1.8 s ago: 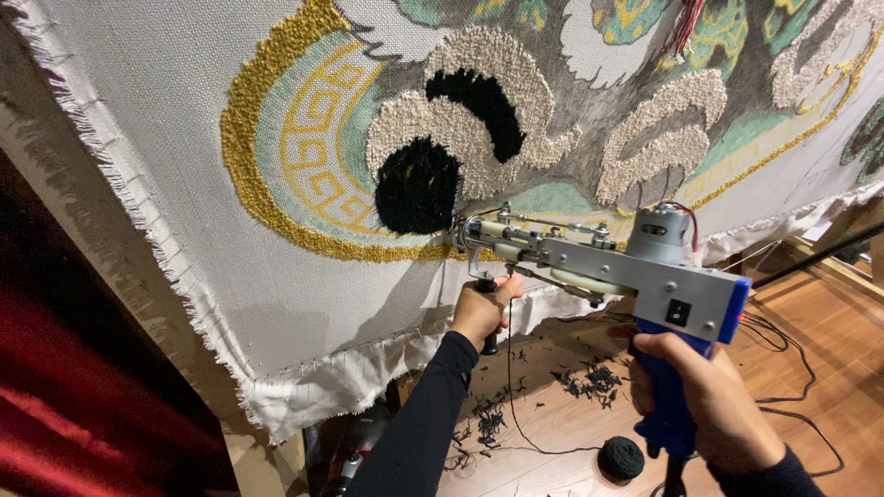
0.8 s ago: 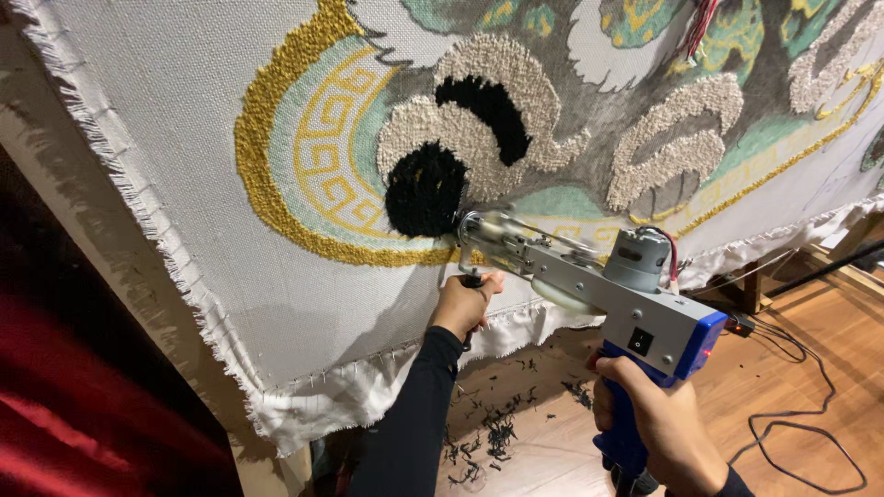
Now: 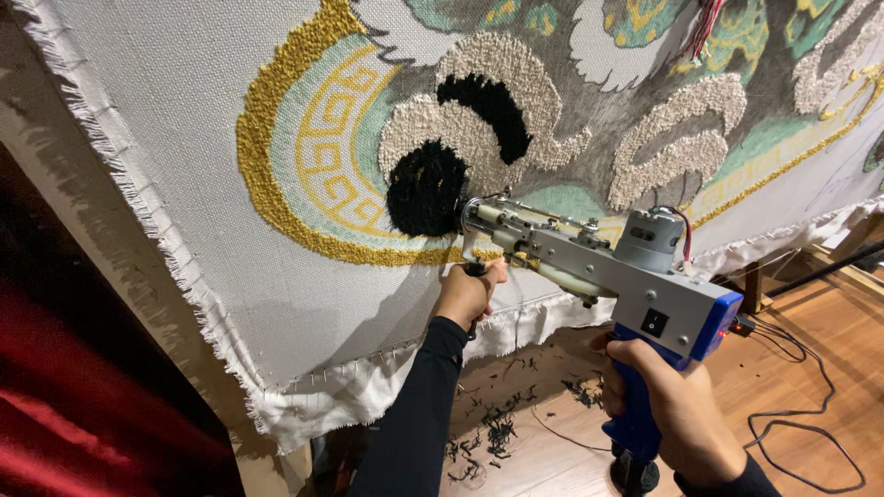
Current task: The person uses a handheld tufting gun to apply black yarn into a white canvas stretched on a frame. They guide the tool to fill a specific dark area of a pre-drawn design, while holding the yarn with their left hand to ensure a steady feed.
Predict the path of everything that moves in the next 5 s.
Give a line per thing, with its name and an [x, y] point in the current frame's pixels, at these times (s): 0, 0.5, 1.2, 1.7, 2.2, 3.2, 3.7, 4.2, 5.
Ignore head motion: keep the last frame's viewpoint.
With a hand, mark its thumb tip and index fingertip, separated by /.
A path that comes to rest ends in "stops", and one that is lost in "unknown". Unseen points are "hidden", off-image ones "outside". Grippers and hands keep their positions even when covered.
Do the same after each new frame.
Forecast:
blue and silver tufting gun: [619, 277] [631, 266] [636, 256] [646, 255] [650, 248] [702, 260] [739, 270] [702, 281] [671, 280]
black yarn strand: [518, 356] [551, 361] hidden hidden [537, 322] [549, 340] [557, 350] [527, 375] [523, 376]
left hand: [503, 263]/[498, 283] [508, 252]/[509, 262] [511, 242]/[509, 258] [511, 238]/[510, 255] [511, 233]/[497, 248] [556, 257]/[548, 245] [576, 260]/[574, 270] [563, 283]/[563, 294] [548, 295]/[549, 306]
right hand: [618, 348]/[602, 353] [629, 335]/[609, 335] [633, 325]/[619, 332] [642, 327]/[625, 334] [644, 321]/[633, 326] [735, 344]/[732, 365] [771, 354]/[725, 341] [731, 351]/[726, 372] [705, 348]/[683, 345]

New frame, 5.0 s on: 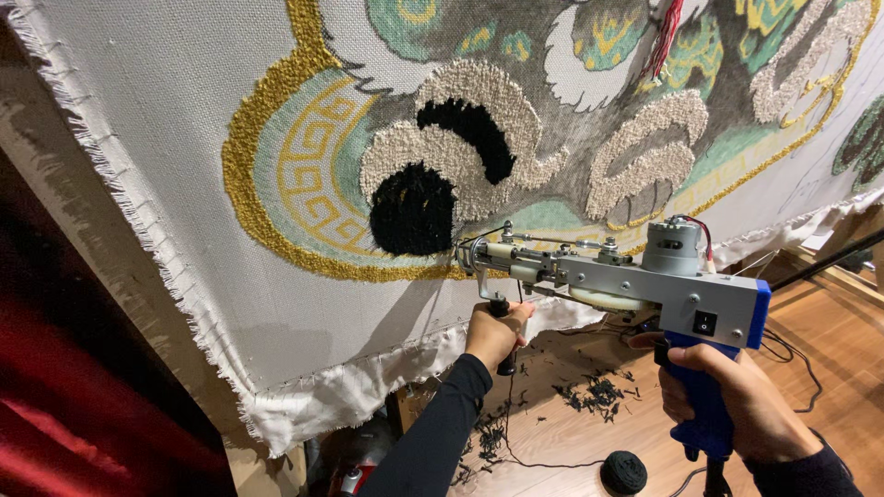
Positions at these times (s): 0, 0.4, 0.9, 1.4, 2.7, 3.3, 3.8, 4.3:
blue and silver tufting gun: [642, 287] [632, 286] [626, 287] [644, 286] [596, 297] [598, 289] [601, 285] [610, 272]
black yarn strand: [510, 387] [507, 379] [506, 379] [512, 382] [492, 368] [543, 348] [487, 323] hidden
left hand: [529, 306]/[531, 317] [524, 301]/[525, 308] [521, 296]/[525, 307] [526, 300]/[528, 301] [493, 287]/[495, 291] [492, 277]/[494, 292] [493, 268]/[495, 292] [494, 260]/[492, 282]
right hand: [675, 350]/[656, 349] [661, 349]/[665, 367] [661, 355]/[660, 372] [681, 351]/[671, 362] [605, 360]/[599, 364] [605, 354]/[592, 357] [606, 350]/[590, 353] [615, 343]/[596, 341]

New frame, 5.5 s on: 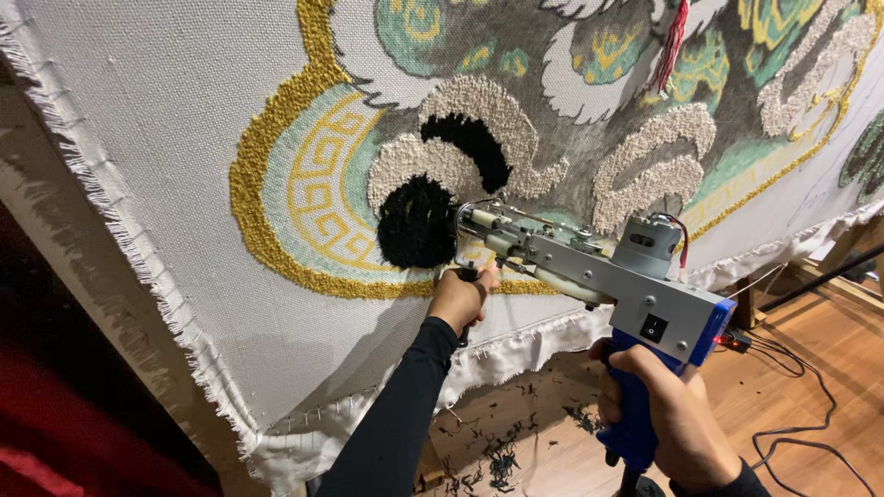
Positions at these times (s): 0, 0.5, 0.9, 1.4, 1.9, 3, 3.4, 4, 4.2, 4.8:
blue and silver tufting gun: [616, 283] [642, 275] [682, 281] [695, 280] [690, 293] [645, 300] [622, 295] [599, 310] [601, 306] [603, 302]
black yarn strand: hidden [551, 302] [558, 366] [552, 368] [543, 382] [517, 392] [510, 385] [498, 380] hidden hidden
left hand: [494, 266]/[487, 287] [516, 275]/[507, 257] [547, 282]/[544, 276] [551, 274]/[550, 270] [548, 294]/[550, 296] [536, 322]/[538, 330] [521, 307]/[515, 305] [499, 302]/[504, 311] [498, 300]/[501, 307] [495, 287]/[502, 297]
right hand: [620, 357]/[598, 354] [662, 355]/[635, 344] [719, 356]/[683, 354] [732, 361]/[688, 364] [732, 373]/[686, 361] [685, 365]/[645, 358] [661, 367]/[639, 370] [615, 370]/[600, 377] [615, 372]/[597, 374] [615, 365]/[596, 370]

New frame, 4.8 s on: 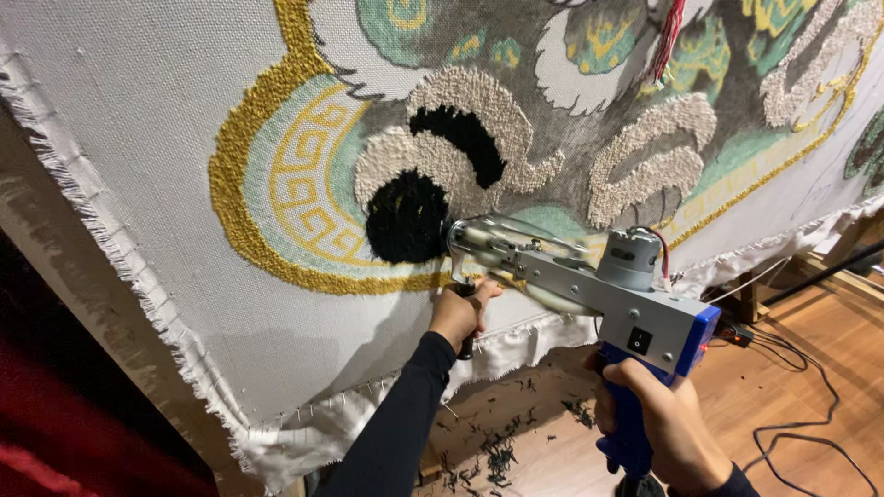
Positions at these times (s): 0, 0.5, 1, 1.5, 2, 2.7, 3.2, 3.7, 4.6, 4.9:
blue and silver tufting gun: [602, 298] [604, 292] [603, 286] [606, 285] [610, 283] [634, 282] [713, 287] [668, 308] [655, 307] [647, 304]
black yarn strand: hidden hidden [506, 330] [523, 308] [540, 356] [496, 367] [525, 389] [525, 392] [517, 397] [518, 396]
left hand: [492, 283]/[499, 293] [489, 275]/[497, 286] [488, 272]/[492, 280] [489, 267]/[497, 276] [490, 263]/[497, 275] [512, 269]/[504, 254] [549, 278]/[557, 283] [535, 310]/[543, 314] [530, 322]/[538, 325] [528, 317]/[533, 325]
right hand: [613, 364]/[594, 368] [612, 364]/[592, 364] [612, 361]/[592, 362] [610, 360]/[589, 360] [612, 360]/[592, 360] [649, 363]/[620, 354] [758, 380]/[700, 363] [710, 388]/[699, 407] [697, 383]/[680, 392] [685, 373]/[678, 400]

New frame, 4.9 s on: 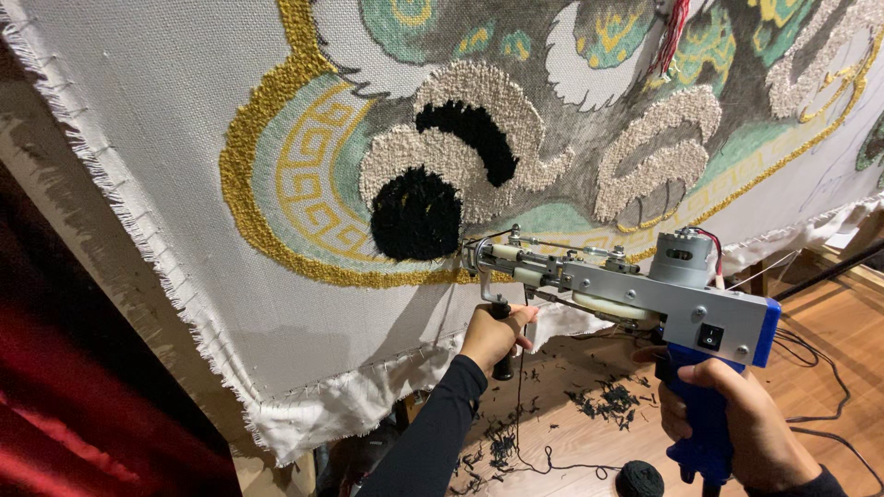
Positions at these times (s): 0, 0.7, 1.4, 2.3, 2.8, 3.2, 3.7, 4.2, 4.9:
blue and silver tufting gun: [649, 297] [598, 309] [602, 305] [603, 296] [608, 296] [611, 298] [655, 293] [709, 296] [655, 303]
black yarn strand: [519, 387] [497, 375] [516, 310] [506, 341] [501, 358] [547, 339] [538, 367] [551, 370] [520, 384]
left hand: [531, 309]/[536, 317] [498, 294]/[500, 305] [493, 285]/[494, 296] [493, 273]/[491, 295] [493, 270]/[492, 286] [495, 269]/[492, 289] [529, 285]/[523, 270] [563, 280]/[563, 283] [540, 303]/[543, 312]
right hand: [685, 365]/[678, 391] [606, 372]/[589, 363] [605, 366]/[588, 368] [606, 366]/[587, 363] [606, 362]/[588, 365] [611, 369]/[591, 367] [689, 379]/[671, 378] [749, 393]/[694, 356] [703, 388]/[660, 371]

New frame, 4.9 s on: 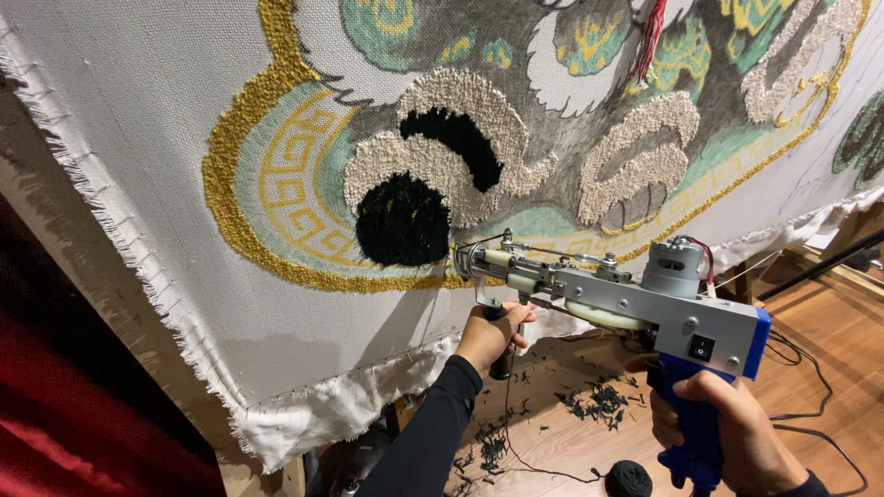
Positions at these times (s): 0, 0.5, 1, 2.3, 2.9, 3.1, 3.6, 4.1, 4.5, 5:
blue and silver tufting gun: [638, 304] [634, 303] [624, 299] [587, 302] [589, 299] [589, 297] [595, 297] [598, 290] [602, 289] [595, 286]
black yarn strand: [508, 387] [511, 386] [511, 384] [504, 310] [500, 314] [499, 315] [495, 318] [524, 316] [525, 325] [518, 299]
left hand: [526, 306]/[531, 315] [529, 312]/[530, 319] [521, 309]/[521, 319] [487, 288]/[495, 299] [486, 283]/[494, 291] [486, 282]/[494, 290] [485, 277]/[482, 296] [489, 275]/[488, 291] [485, 274]/[492, 281] [484, 268]/[483, 283]
right hand: [685, 387]/[643, 370] [677, 377]/[645, 369] [665, 378]/[628, 374] [599, 372]/[579, 373] [597, 370]/[577, 366] [598, 371]/[574, 365] [600, 371]/[577, 367] [603, 366]/[576, 363] [605, 365]/[579, 358] [597, 365]/[571, 360]

